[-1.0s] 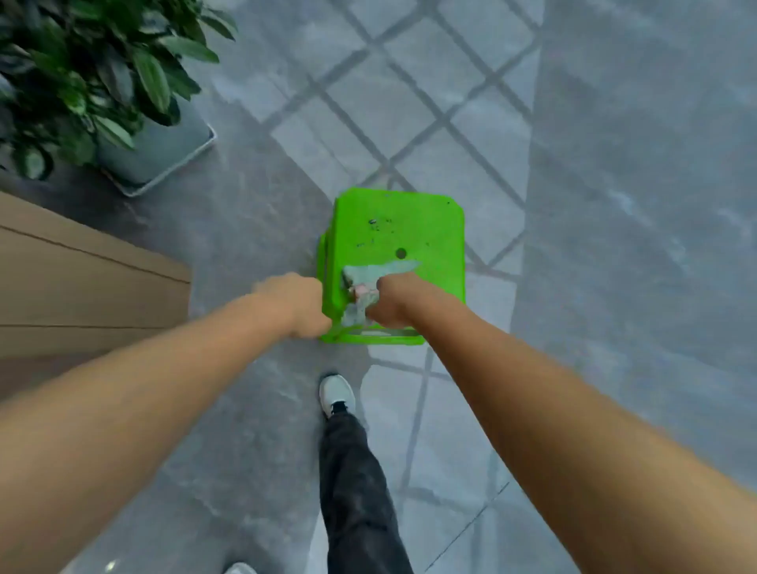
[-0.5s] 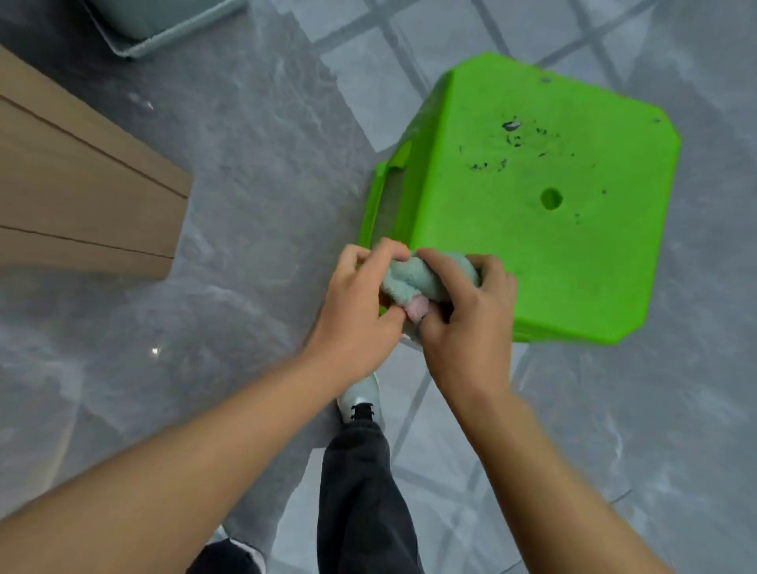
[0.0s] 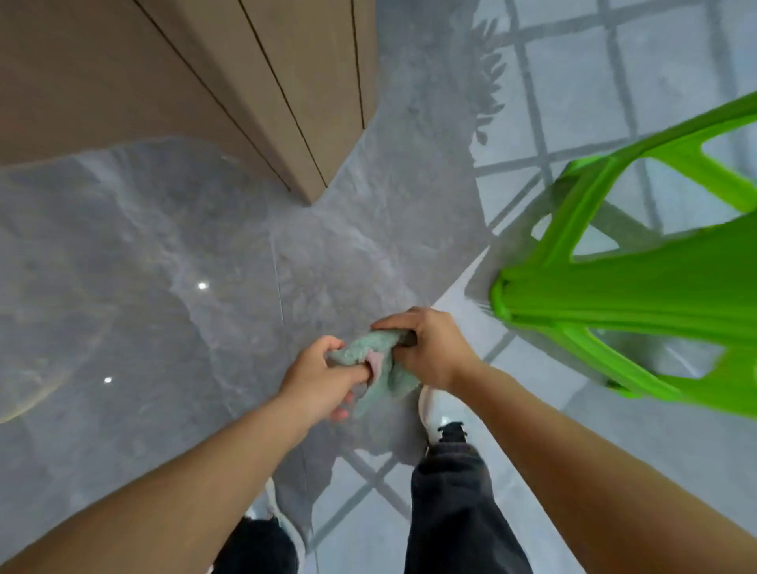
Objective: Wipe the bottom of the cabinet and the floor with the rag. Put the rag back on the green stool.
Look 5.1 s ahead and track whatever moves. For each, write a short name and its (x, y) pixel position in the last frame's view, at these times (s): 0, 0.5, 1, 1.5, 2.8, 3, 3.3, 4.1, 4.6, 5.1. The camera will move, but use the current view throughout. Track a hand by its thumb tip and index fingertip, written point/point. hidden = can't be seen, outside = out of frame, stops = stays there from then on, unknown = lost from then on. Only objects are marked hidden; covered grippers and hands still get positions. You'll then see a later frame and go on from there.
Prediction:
green and pink rag: (376, 365) (353, 182) (401, 122) (412, 121) (142, 176) (245, 216) (257, 237) (306, 248) (377, 272) outside
left hand: (382, 368)/(358, 354) (334, 248)/(302, 213) (331, 264)/(282, 230) (331, 265)/(282, 230) (275, 291)/(224, 259) (276, 292)/(217, 257) (276, 294)/(214, 259) (280, 293)/(217, 258) (333, 258)/(377, 273) outside
right hand: (406, 354)/(377, 330) (358, 180)/(360, 145) (400, 127)/(416, 102) (420, 129)/(424, 112) (146, 187)/(146, 151) (253, 237)/(257, 199) (264, 268)/(267, 226) (315, 270)/(313, 238) (421, 288)/(403, 252) outside

